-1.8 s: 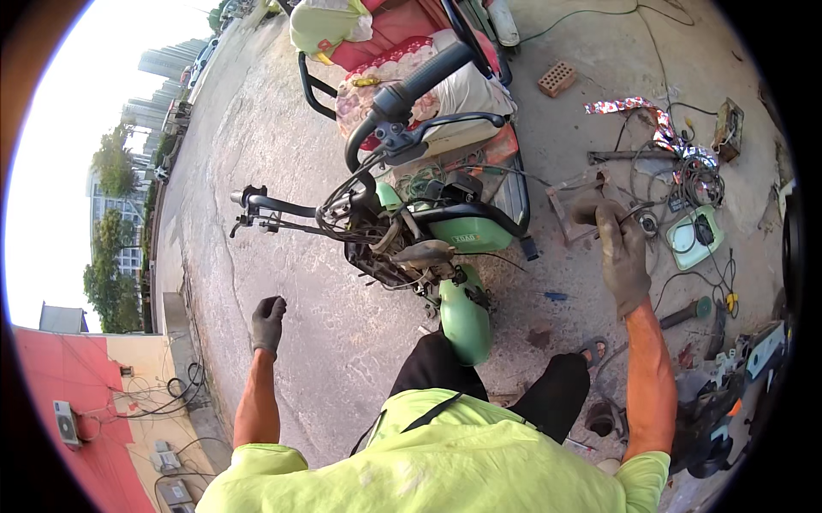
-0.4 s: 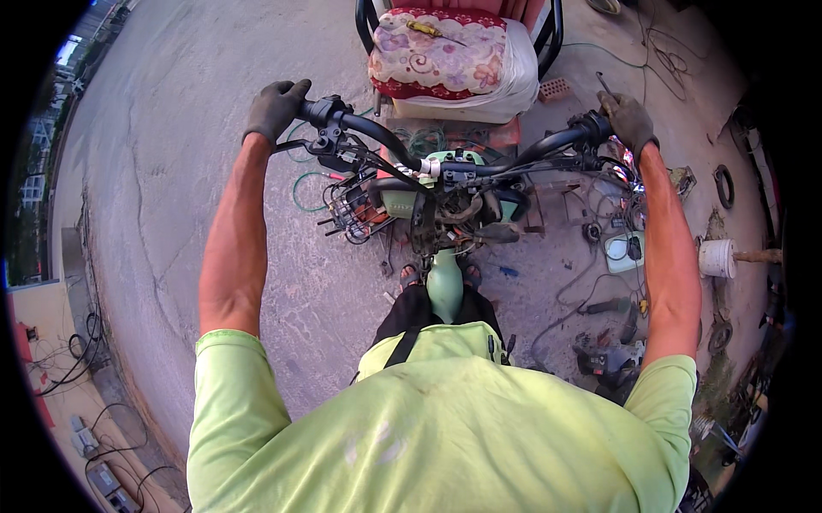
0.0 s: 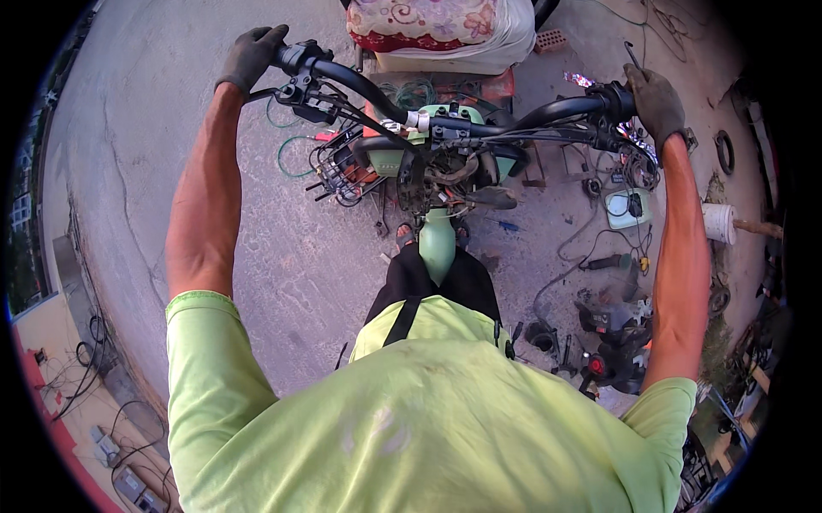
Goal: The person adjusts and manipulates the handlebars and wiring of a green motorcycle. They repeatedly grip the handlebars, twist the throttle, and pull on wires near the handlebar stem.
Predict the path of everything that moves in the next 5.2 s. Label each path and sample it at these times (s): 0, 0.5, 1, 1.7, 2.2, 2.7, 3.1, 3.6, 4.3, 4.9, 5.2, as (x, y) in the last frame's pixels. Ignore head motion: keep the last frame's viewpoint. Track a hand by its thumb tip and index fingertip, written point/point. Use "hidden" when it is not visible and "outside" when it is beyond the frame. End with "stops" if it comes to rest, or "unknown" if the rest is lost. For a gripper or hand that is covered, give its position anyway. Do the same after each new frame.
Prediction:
L-shaped metal hex key: (633, 58) (624, 56) (627, 50) (629, 32) (633, 35) (633, 37) (642, 52) (654, 64) (618, 34) (606, 20) (599, 13)
left hand: (283, 29)/(279, 35) (277, 37)/(274, 46) (274, 38)/(265, 53) (257, 41)/(252, 58) (258, 34)/(258, 52) (262, 43)/(260, 54) (275, 40)/(267, 56) (282, 41)/(274, 61) (281, 41)/(263, 73) (263, 61)/(243, 106) (269, 64)/(246, 108)
right hand: (625, 66)/(630, 82) (618, 65)/(622, 77) (618, 62)/(616, 72) (620, 49)/(617, 46) (620, 46)/(619, 53) (620, 50)/(620, 51) (634, 63)/(633, 81) (643, 91)/(636, 76) (619, 57)/(610, 43) (598, 38)/(587, 20) (600, 35)/(595, 26)

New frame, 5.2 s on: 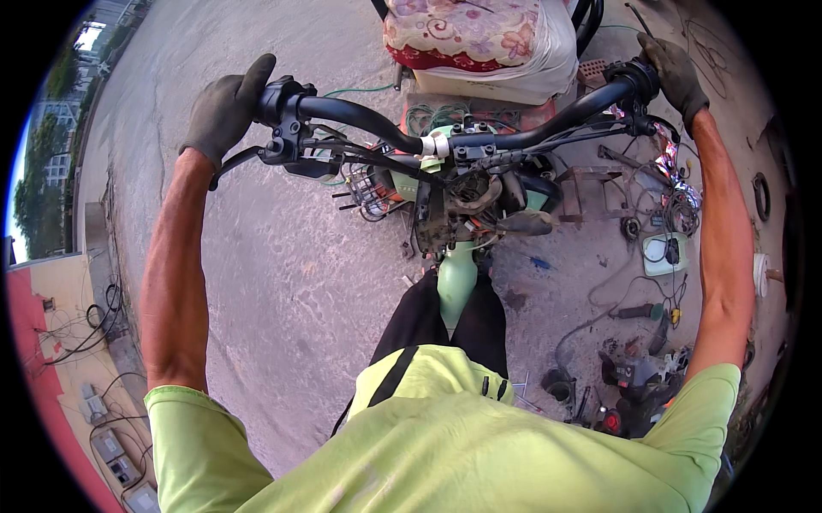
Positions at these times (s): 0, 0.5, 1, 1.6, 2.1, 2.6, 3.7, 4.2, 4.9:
L-shaped metal hex key: (642, 23) (668, 48) (671, 48) (671, 55) (670, 61) (659, 60) (687, 74) (713, 90) (689, 74)
left hand: (272, 61)/(252, 107) (290, 46)/(274, 78) (290, 53)/(285, 66) (301, 62)/(302, 87) (305, 42)/(295, 67) (303, 44)/(289, 70) (315, 33)/(301, 60) (315, 22)/(320, 54) (316, 26)/(306, 61)
right hand: (644, 48)/(638, 39) (665, 65)/(667, 85) (672, 77)/(660, 56) (631, 68)/(639, 73) (665, 74)/(668, 96) (657, 67)/(663, 96) (678, 87)/(678, 114) (701, 115)/(697, 114) (681, 105)/(672, 84)

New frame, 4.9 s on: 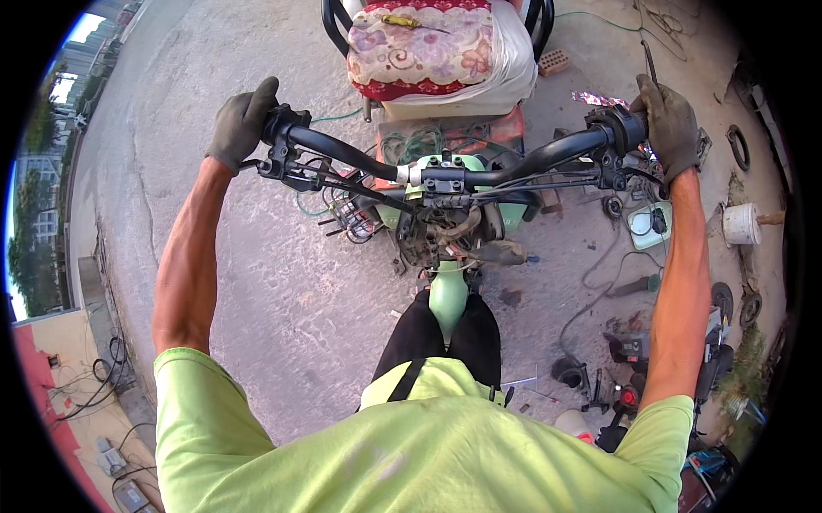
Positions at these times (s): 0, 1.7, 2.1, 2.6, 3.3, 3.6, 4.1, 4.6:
L-shaped metal hex key: (650, 62) (642, 58) (636, 64) (638, 68) (646, 69) (624, 61) (645, 70) (650, 72)
left hand: (273, 82)/(271, 114) (249, 96)/(259, 101) (251, 97)/(259, 102) (252, 103)/(260, 106) (247, 107)/(255, 109) (260, 102)/(264, 108) (251, 114)/(258, 117) (237, 119)/(245, 119)
right hand: (644, 94)/(633, 74) (634, 78)/(632, 96) (629, 77)/(630, 101) (630, 80)/(630, 104) (636, 84)/(632, 105) (618, 78)/(618, 92) (631, 97)/(625, 91) (636, 93)/(633, 104)

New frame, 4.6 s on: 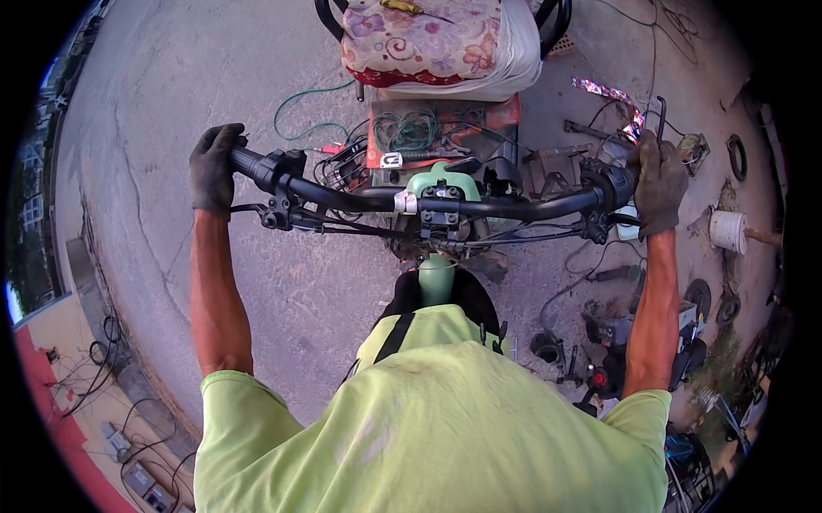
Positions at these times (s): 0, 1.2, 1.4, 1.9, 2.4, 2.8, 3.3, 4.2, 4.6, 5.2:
L-shaped metal hex key: (661, 121) (645, 97) (641, 101) (659, 205) hidden hidden hidden hidden hidden (568, 321)
left hand: (231, 127)/(238, 124) (241, 105)/(249, 110) (233, 109)/(243, 118) (241, 264)/(244, 254) (321, 349)/(323, 350) (290, 295)/(295, 293) (338, 377)/(340, 378) (324, 354)/(327, 354) (330, 357)/(333, 357) (337, 364)/(341, 364)
right hand: (642, 141)/(636, 146) (633, 111)/(627, 127) (636, 115)/(631, 128) (676, 233)/(665, 222) (538, 378)/(524, 380) (547, 368)/(533, 369) (552, 357)/(539, 360) (535, 377)/(522, 381) (538, 378)/(526, 381) (565, 323)/(548, 329)

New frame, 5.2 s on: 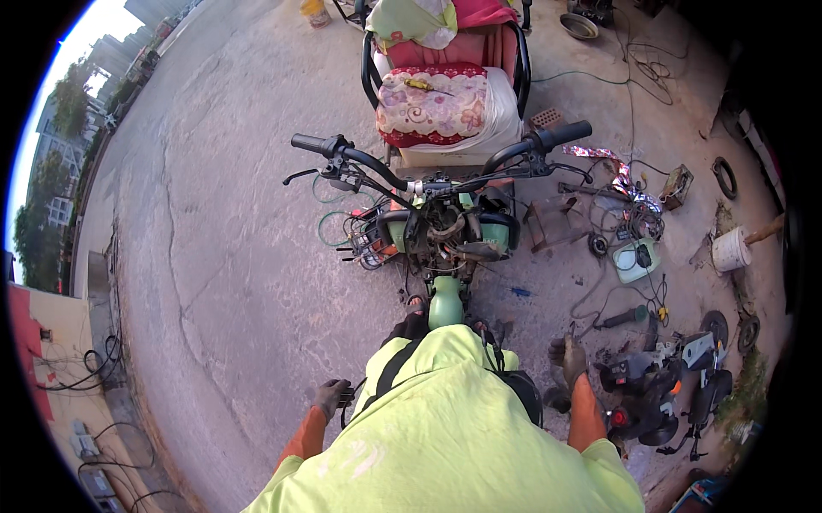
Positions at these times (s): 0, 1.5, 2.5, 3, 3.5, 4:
L-shaped metal hex key: (572, 331) (420, 291) (404, 145) hidden hidden hidden
left hand: (345, 379)/(348, 382) (417, 281)/(424, 290) (392, 141)/(395, 147) (440, 176)/(439, 177) (449, 189)/(440, 191) (450, 190)/(441, 195)
right hand: (569, 333)/(554, 344) (412, 306)/(419, 308) (417, 303)/(417, 302) (414, 305)/(414, 304) (410, 297)/(408, 297) (411, 301)/(409, 299)

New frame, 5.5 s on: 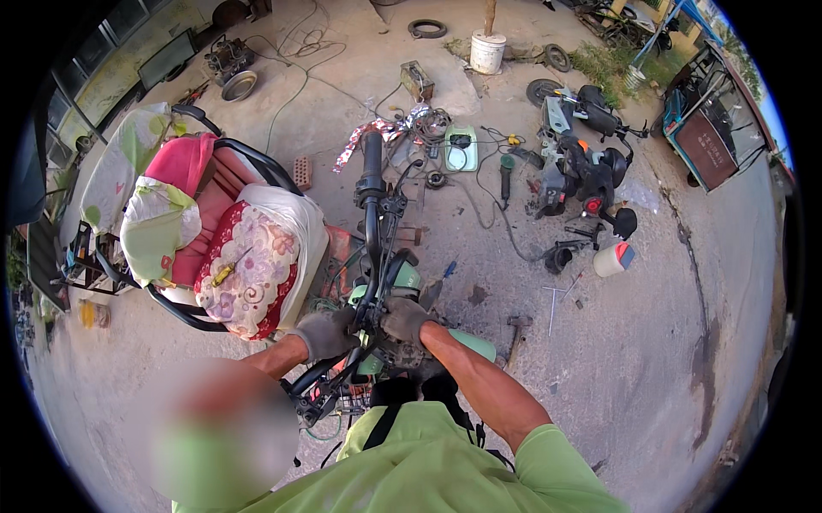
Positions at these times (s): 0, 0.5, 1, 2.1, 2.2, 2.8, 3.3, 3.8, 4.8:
left hand: (356, 340)/(349, 327) (344, 321)/(340, 309) (340, 318)/(334, 311) (353, 299)/(352, 293) (357, 302)/(351, 300) (371, 310)/(360, 314) (340, 293)/(341, 307) (312, 293)/(323, 297) (317, 250)/(341, 263)
right hand: (380, 321)/(381, 314) (379, 320)/(368, 314) (372, 325)/(372, 321) (392, 321)/(373, 317) (392, 319)/(371, 315) (374, 323)/(370, 316) (353, 314)/(361, 310) (356, 317)/(364, 319) (372, 334)/(371, 334)

